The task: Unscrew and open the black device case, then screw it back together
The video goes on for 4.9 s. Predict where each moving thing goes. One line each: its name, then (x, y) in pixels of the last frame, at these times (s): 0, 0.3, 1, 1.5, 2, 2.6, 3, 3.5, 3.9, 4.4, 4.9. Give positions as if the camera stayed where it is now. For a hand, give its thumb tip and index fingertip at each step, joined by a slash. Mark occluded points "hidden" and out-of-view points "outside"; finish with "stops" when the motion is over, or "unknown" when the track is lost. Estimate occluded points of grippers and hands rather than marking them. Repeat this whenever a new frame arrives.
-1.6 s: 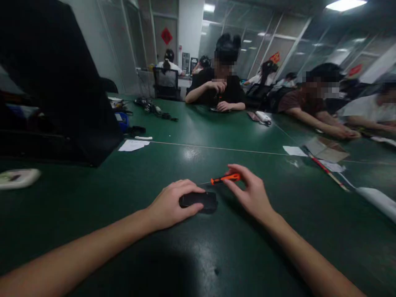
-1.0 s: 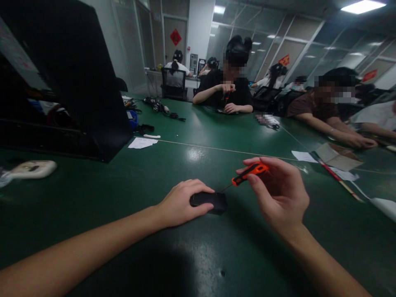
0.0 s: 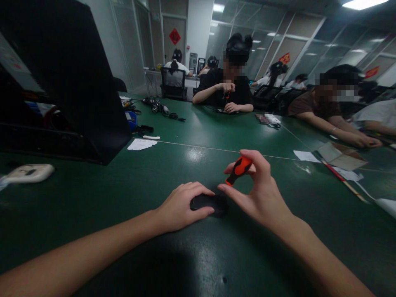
orange and black screwdriver: (235, 174) (239, 174) (238, 173) (236, 176) (237, 176) (235, 178) (230, 182) (226, 190) (229, 189) stops
right hand: (224, 186)/(239, 150) (232, 186)/(242, 151) (231, 185)/(237, 153) (230, 188)/(236, 156) (227, 188)/(238, 152) (224, 191)/(252, 145) (223, 195)/(240, 153) (223, 204)/(228, 170) (224, 200)/(235, 173) (225, 200)/(235, 166) (223, 202)/(234, 168)

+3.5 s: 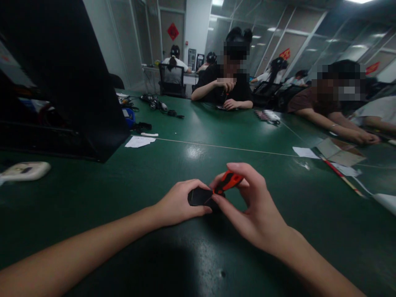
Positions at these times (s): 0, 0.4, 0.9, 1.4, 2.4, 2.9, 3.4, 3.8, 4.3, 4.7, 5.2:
orange and black screwdriver: (224, 185) (228, 184) (229, 180) (226, 182) (239, 206) (241, 211) (243, 212) (272, 204) (271, 199) (270, 198) (269, 192)
left hand: (212, 211)/(210, 193) (212, 210)/(211, 192) (210, 206)/(211, 187) (208, 206)/(207, 191) (205, 209)/(209, 191) (204, 206)/(208, 189) (204, 205)/(207, 188) (205, 205)/(208, 187) stops
right hand: (221, 199)/(227, 164) (222, 196)/(233, 167) (224, 195)/(233, 161) (221, 197)/(233, 163) (239, 209)/(226, 199) (251, 217)/(237, 217) (242, 217)/(236, 215) (267, 204)/(256, 211) (267, 198)/(255, 204) (265, 197)/(254, 200) (261, 191)/(253, 194)

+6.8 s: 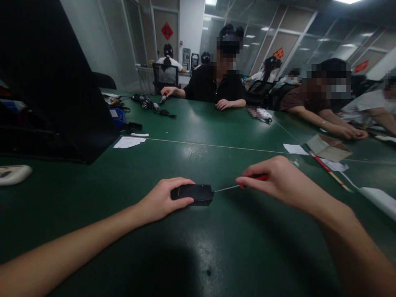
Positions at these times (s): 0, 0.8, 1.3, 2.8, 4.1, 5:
orange and black screwdriver: (250, 181) (234, 191) (223, 189) (213, 185) (217, 186) (220, 186)
black device case lid: (194, 192) (197, 195) (197, 193) (193, 192) (189, 176) (172, 157)
left hand: (193, 199)/(195, 186) (204, 205)/(204, 189) (203, 205)/(204, 186) (190, 201)/(194, 185) (184, 182)/(190, 174) (166, 156)/(182, 163)
right hand: (236, 181)/(239, 187) (224, 184)/(233, 197) (218, 187)/(224, 195) (217, 190)/(210, 182) (218, 189)/(214, 185) (194, 209)/(195, 188)

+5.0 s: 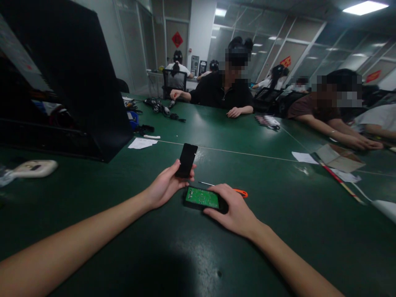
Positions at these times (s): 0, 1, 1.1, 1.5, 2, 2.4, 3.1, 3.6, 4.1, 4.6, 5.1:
black device case lid: (187, 160) (209, 196) (209, 196) (212, 193) (212, 196) (207, 192) (205, 197) (200, 192) (199, 194) (203, 201) (204, 202)
black device case base with circuit board: (204, 199) (211, 201) (211, 202) (211, 200) (212, 202) (207, 197) (206, 203) (203, 199) (201, 201) (204, 208) (204, 209)
left hand: (181, 159)/(195, 166) (205, 204)/(208, 187) (205, 204)/(207, 187) (200, 194)/(207, 180) (196, 185)/(206, 184) (195, 182)/(203, 183) (202, 192)/(206, 188) (206, 196)/(206, 190) (207, 196)/(205, 193) (207, 206)/(208, 193) (209, 208)/(210, 195)
right hand: (205, 211)/(206, 191) (208, 207)/(211, 189) (209, 206)/(215, 181) (211, 206)/(212, 186) (210, 210)/(211, 188) (218, 191)/(211, 182) (212, 196)/(208, 186) (209, 199)/(205, 191) (208, 198)/(202, 191) (212, 193)/(204, 193) (228, 185)/(229, 179)

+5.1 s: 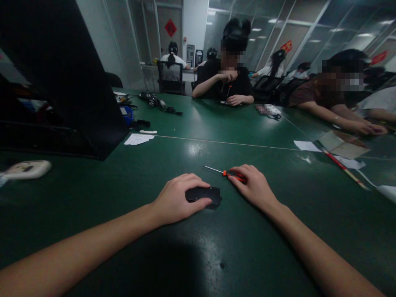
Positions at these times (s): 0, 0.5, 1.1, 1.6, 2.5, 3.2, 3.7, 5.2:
orange and black screwdriver: (231, 175) (253, 156) (255, 160) (243, 167) (244, 165) (240, 171) (228, 163) (234, 166)
left hand: (209, 201)/(211, 187) (210, 204)/(212, 189) (204, 206)/(211, 189) (204, 205)/(210, 188) (204, 205)/(210, 188) (203, 208)/(209, 188) (204, 209)/(210, 189) unknown
right hand: (228, 176)/(229, 170) (250, 155)/(275, 140) (259, 156)/(278, 133) (246, 168)/(251, 143) (247, 160)/(247, 150) (235, 174)/(250, 150) (222, 177)/(239, 133) (220, 182)/(230, 141)

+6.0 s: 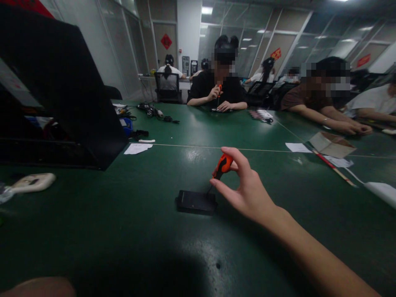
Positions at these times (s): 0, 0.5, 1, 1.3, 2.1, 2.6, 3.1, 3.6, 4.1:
orange and black screwdriver: (220, 168) (218, 171) (221, 168) (220, 169) (216, 175) (221, 167) (223, 166) (230, 173) (219, 179)
right hand: (214, 181)/(219, 147) (213, 182)/(217, 149) (210, 185)/(220, 146) (215, 182)/(218, 149) (210, 188)/(215, 155) (210, 181)/(223, 147) (213, 177)/(226, 141) (216, 179)/(211, 163) (207, 186)/(201, 167)

